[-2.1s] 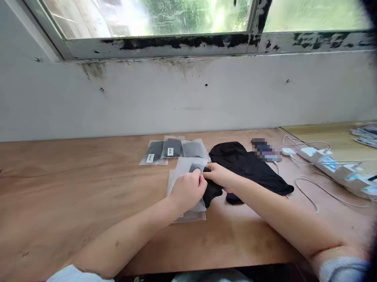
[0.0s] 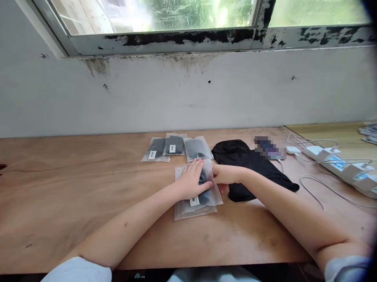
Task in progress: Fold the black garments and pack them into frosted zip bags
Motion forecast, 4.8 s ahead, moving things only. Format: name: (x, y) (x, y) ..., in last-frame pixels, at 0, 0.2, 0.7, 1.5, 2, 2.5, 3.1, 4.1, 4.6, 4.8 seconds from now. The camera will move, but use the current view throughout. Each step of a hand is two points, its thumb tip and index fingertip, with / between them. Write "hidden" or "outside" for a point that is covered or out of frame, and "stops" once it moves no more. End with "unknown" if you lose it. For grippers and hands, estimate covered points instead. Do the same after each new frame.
frosted zip bag: (201, 186) (200, 187) (196, 190) (196, 190) (196, 190) (195, 190) (196, 190) (192, 188) (195, 171) (208, 156)
black garment: (201, 188) (201, 188) (198, 191) (198, 194) (198, 194) (197, 194) (197, 193) (192, 188) (195, 171) (207, 156)
left hand: (212, 183)/(205, 162) (212, 185)/(204, 164) (210, 185)/(208, 167) (206, 180)/(208, 167) (206, 180)/(207, 168) (206, 181)/(208, 169) (206, 181)/(207, 169) (186, 159)/(190, 154) (180, 151)/(188, 159) (178, 151)/(185, 158)

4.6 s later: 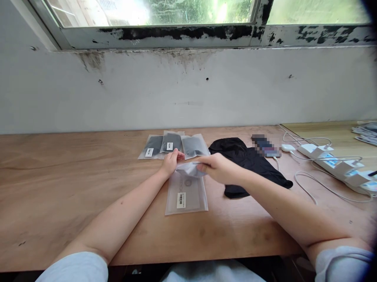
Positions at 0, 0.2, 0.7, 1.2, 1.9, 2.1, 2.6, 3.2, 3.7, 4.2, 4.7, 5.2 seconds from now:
frosted zip bag: (191, 168) hidden (197, 131) (199, 139) (200, 136) stops
black garment: (191, 168) hidden (197, 131) (198, 139) (199, 136) stops
black garment: (247, 163) (247, 163) (247, 163) (247, 163) (247, 163) (247, 163) (243, 163) (243, 184) (240, 183) (237, 181) (230, 177) (227, 146)
left hand: (177, 149)/(185, 156) (175, 148)/(183, 156) (187, 157)/(189, 154) (182, 157)/(185, 154) (182, 158)/(185, 155) (182, 158)/(185, 155) (188, 162)/(186, 163) (194, 168)/(192, 169) (195, 168)/(193, 170) (195, 168)/(193, 170) (200, 162)/(200, 156) (176, 139)/(180, 134)
right hand: (196, 172)/(191, 171) (211, 141)/(210, 147) (211, 134)/(208, 128) (205, 147)/(205, 140) (207, 145)/(206, 137) (212, 142)/(210, 140) (211, 144)/(215, 150) (210, 166)/(218, 167) (232, 152)/(233, 142) unknown

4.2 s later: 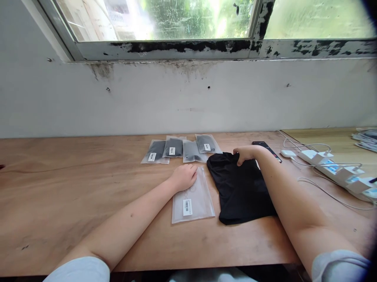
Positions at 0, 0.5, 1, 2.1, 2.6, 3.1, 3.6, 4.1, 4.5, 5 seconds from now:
black garment: (239, 186) (234, 184) (229, 151) (198, 179) (199, 178) (200, 180) (198, 180) (197, 179) (210, 172) (205, 185)
left hand: (196, 173)/(195, 174) (203, 167)/(202, 160) (181, 144)/(185, 140) (213, 202)/(220, 201) (212, 205)/(209, 203) (212, 211)/(212, 215) (229, 223)/(236, 206) (232, 211)/(226, 210) (230, 199)/(227, 204) (202, 194)/(188, 200)

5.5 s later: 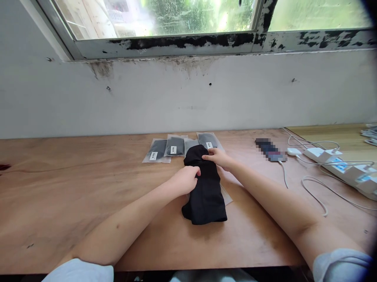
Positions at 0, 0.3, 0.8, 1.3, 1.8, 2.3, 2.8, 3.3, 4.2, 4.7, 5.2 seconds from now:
black garment: (204, 186) (200, 174) (206, 169) (205, 167) (208, 163) (203, 175) (204, 176) (209, 167) (201, 174) (204, 175) (220, 152)
frosted zip bag: (227, 196) (227, 196) (227, 196) (227, 196) (227, 196) (227, 196) (227, 196) (227, 196) (227, 196) (227, 196) (211, 188)
left hand: (195, 178)/(199, 177) (194, 164)/(195, 160) (192, 182)/(188, 180) (190, 172)/(189, 169) (209, 183)/(209, 172) (197, 174)/(198, 166) (203, 183)/(205, 169) (205, 183)/(209, 171) (193, 169)/(196, 165) (198, 175)/(198, 164) (213, 201)/(218, 191)
right hand: (202, 157)/(204, 156) (213, 149)/(211, 146) (219, 145)/(217, 142) (219, 142)/(220, 140) (214, 141)/(212, 140) (204, 197)/(195, 191) (207, 166)/(212, 165) (215, 156)/(218, 156) (203, 194)/(193, 175) (202, 178)/(208, 172) (221, 153)/(219, 148)

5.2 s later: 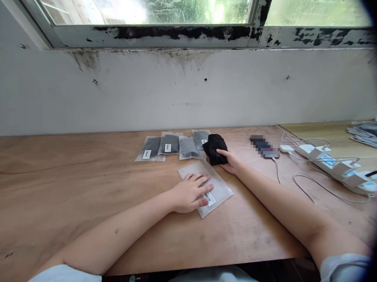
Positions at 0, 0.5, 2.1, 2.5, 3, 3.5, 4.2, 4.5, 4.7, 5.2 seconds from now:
black garment: (216, 150) (213, 153) hidden (203, 186) (194, 183) (192, 186) (187, 190) stops
frosted zip bag: (206, 186) (189, 186) (190, 185) (187, 187) stops
left hand: (208, 200)/(213, 189) (207, 188)/(198, 189) (199, 180)/(201, 186) (200, 187)/(203, 171) (203, 188)/(201, 164) (202, 180)/(198, 163) (198, 181)/(199, 169) stops

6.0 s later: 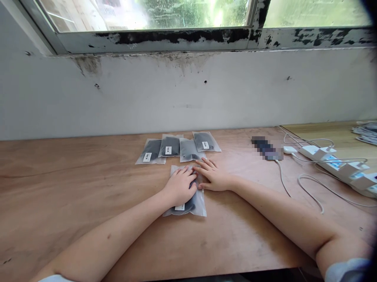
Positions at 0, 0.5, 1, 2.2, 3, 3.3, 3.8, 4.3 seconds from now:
black garment: (186, 195) (186, 195) (191, 194) (186, 191) (229, 123) (220, 147) stops
frosted zip bag: (186, 193) (186, 193) (190, 192) (188, 191) (229, 121) (221, 148) stops
left hand: (196, 183)/(199, 176) (195, 184)/(198, 175) (190, 177)/(192, 166) (162, 153)/(156, 147) (162, 154)/(157, 148) (162, 154)/(157, 148) (166, 154)/(161, 146) (169, 156)/(160, 146)
right hand: (198, 188)/(193, 168) (199, 205)/(191, 169) (201, 211)/(190, 170) (189, 217)/(179, 195) (235, 132)/(230, 123) (222, 156)/(218, 153) (210, 151)/(214, 142) (211, 153)/(214, 143)

